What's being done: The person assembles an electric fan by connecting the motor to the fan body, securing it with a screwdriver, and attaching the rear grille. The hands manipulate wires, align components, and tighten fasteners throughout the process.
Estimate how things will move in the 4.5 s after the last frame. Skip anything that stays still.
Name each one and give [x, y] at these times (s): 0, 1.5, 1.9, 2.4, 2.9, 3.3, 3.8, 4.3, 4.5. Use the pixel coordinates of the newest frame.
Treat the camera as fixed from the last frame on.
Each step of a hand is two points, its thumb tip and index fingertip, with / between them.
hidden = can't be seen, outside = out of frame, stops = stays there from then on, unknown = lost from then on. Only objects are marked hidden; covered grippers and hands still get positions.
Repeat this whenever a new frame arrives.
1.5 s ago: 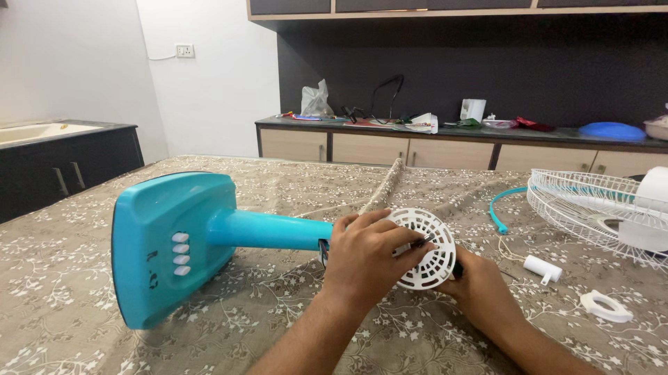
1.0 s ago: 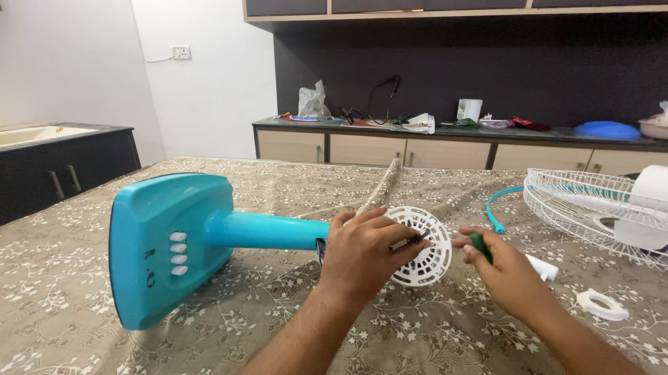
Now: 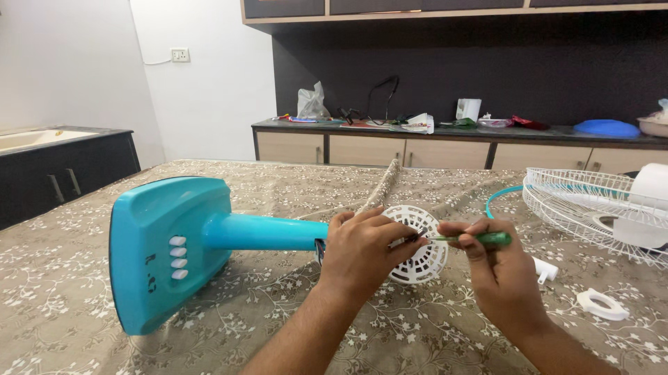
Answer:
green-handled screwdriver: [475, 240] [447, 226] [443, 224] [437, 221] [438, 222] [442, 219] [439, 222] [444, 218] [447, 213]
right hand: [468, 240]/[469, 236] [455, 230]/[442, 197] [453, 227]/[439, 194] [445, 228]/[432, 196] [440, 229]/[433, 199] [446, 228]/[441, 189] [447, 230]/[442, 211] [435, 230]/[442, 208] [447, 218]/[450, 201]

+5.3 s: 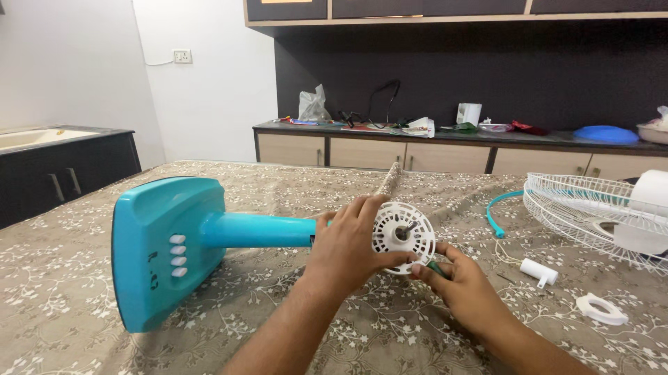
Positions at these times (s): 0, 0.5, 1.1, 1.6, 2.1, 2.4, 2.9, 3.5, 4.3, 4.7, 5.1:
green-handled screwdriver: [436, 269] [437, 271] [475, 255] [557, 266] [563, 284] [552, 285] [501, 254] [440, 213] [427, 209] [422, 208] [422, 206]
left hand: [415, 264]/[383, 198] [391, 276]/[366, 210] [380, 270]/[363, 214] stops
right hand: [416, 270]/[420, 250] [413, 270]/[417, 253] [453, 250]/[454, 249] [535, 277]/[539, 272] [544, 301]/[550, 298] [537, 292]/[545, 292] [480, 256]/[478, 254] [410, 227]/[415, 224] [406, 225]/[402, 222] [403, 224]/[400, 224] [400, 225]/[402, 225]

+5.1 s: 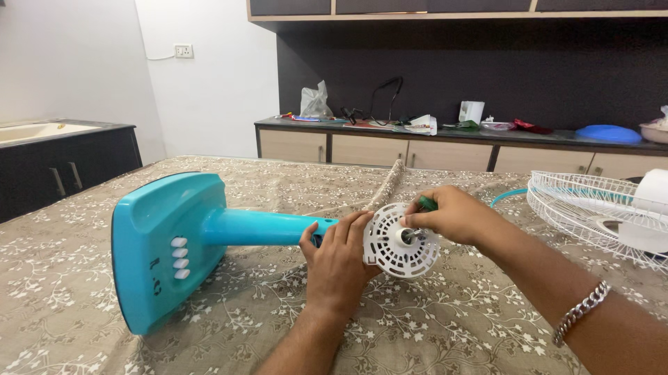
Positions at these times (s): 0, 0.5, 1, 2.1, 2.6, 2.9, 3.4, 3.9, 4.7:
green-handled screwdriver: [427, 204] [424, 206] [430, 199] [425, 212] [422, 213] [425, 210] [428, 213] [423, 216] [429, 219]

